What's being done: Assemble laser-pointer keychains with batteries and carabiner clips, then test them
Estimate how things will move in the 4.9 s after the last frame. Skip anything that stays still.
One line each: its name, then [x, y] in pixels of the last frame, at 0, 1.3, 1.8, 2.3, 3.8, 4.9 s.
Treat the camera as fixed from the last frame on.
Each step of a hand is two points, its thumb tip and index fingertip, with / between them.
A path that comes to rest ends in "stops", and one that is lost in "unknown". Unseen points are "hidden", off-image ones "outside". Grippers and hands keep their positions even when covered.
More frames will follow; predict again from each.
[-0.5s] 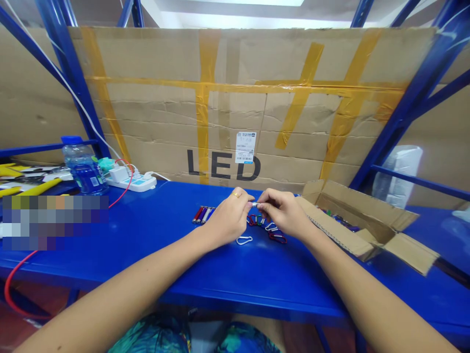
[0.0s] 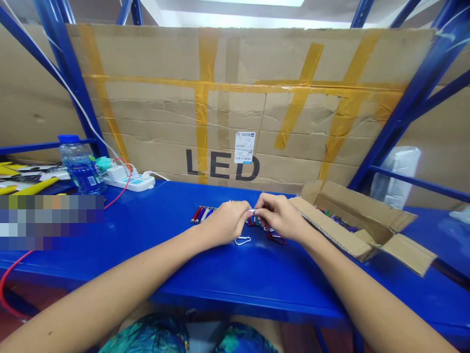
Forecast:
silver laser pointer: [250, 211] [253, 208] [250, 205] [249, 208] [242, 200] [230, 207]
small silver end cap: [254, 211] [256, 208] [254, 205] [253, 207] [258, 197] hidden
left hand: [249, 212]/[248, 218] [251, 210]/[252, 211] [247, 205]/[248, 210] [249, 210]/[247, 215] [247, 197]/[249, 200] [239, 193]/[239, 199]
right hand: [255, 211]/[260, 215] [255, 211]/[261, 210] [255, 205]/[259, 211] [251, 208]/[257, 210] [258, 199]/[260, 200] [313, 200]/[318, 206]

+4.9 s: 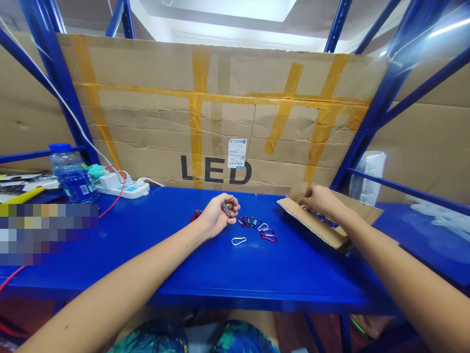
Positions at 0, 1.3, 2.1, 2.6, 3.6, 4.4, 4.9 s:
silver laser pointer: [227, 210] [228, 212] [229, 211] [230, 212] [232, 206] [235, 205] [236, 205]
open cardboard box: [329, 220] hidden [323, 226] stops
left hand: [234, 197]/[235, 203] [239, 199]/[239, 207] [239, 198]/[239, 207] [240, 198]/[239, 208] [238, 216]/[234, 205] [239, 212]/[241, 207] [241, 209]/[241, 208]

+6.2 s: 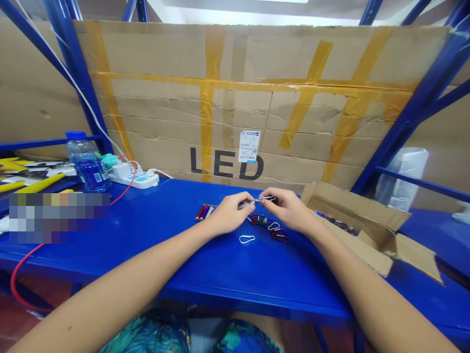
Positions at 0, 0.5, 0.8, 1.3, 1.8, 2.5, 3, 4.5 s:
left hand: [255, 205]/[256, 206] [255, 205]/[255, 207] [253, 202]/[255, 209] [252, 207]/[254, 209] [252, 205]/[252, 209] [253, 200]/[256, 201] [253, 207]/[253, 208] [226, 166]/[249, 177]

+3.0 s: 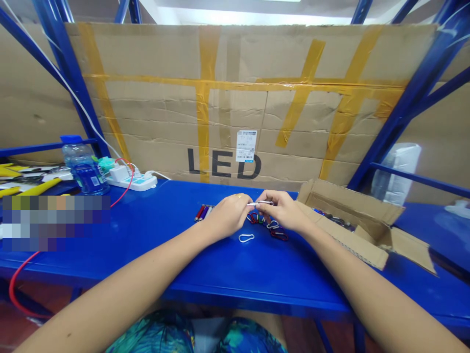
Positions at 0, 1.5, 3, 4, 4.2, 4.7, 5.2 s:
left hand: [251, 206]/[252, 207] [224, 166]/[247, 177] [221, 168]/[247, 179] stops
right hand: [254, 205]/[259, 208] [256, 199]/[255, 206] [256, 204]/[248, 207] [256, 205]/[247, 206] [257, 205]/[247, 207] [257, 204]/[248, 207] [259, 200]/[254, 207]

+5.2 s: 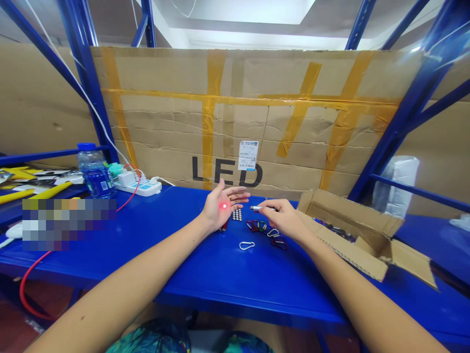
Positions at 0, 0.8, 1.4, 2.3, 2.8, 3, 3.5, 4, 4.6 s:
silver laser pointer: [258, 208] [257, 207] [257, 207] [239, 187] [236, 188] [236, 186] [239, 189] [240, 186] [237, 199]
silver carabiner clip: [247, 245] [247, 245] [247, 245] [247, 245] [244, 245] [267, 209] [337, 229] stops
carabiner with chain and end cap: hidden hidden hidden [247, 197] [242, 197] [245, 194] [247, 196] [249, 187] hidden
left hand: [223, 177]/[247, 189] [224, 176]/[247, 188] [230, 180]/[248, 189] [235, 183]/[234, 185] [230, 184]/[230, 186] [229, 184]/[230, 185] [232, 187]/[233, 187] [234, 187]/[234, 187] [230, 200]/[232, 199]
right hand: [260, 208]/[255, 215] [259, 208]/[255, 216] [259, 207]/[254, 214] [253, 216]/[251, 209] [247, 249]/[247, 247] [267, 216]/[268, 217] [301, 198]/[301, 198] [244, 189]/[242, 188] [245, 202]/[242, 203]

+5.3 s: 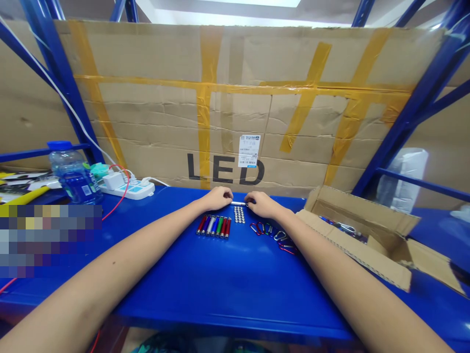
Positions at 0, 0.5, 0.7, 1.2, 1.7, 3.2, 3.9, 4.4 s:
red laser pointer: [227, 227] [227, 227] [227, 227] [236, 229] [265, 204] [259, 213] [254, 211] [255, 209]
button cell battery: hidden hidden hidden hidden hidden [221, 208] [223, 197] [251, 207]
left hand: [231, 201]/[234, 200] [229, 211]/[232, 212] [228, 216]/[231, 219] [231, 223]/[229, 226] [235, 211]/[235, 214] [218, 203]/[224, 206] [224, 201]/[225, 200] [250, 210]/[252, 210]
right hand: [250, 204]/[244, 203] [242, 217]/[233, 221] [233, 229]/[223, 232] [243, 243]/[244, 243] [266, 213]/[262, 211] [259, 221]/[257, 222] [254, 219]/[251, 219] [255, 216]/[247, 215]

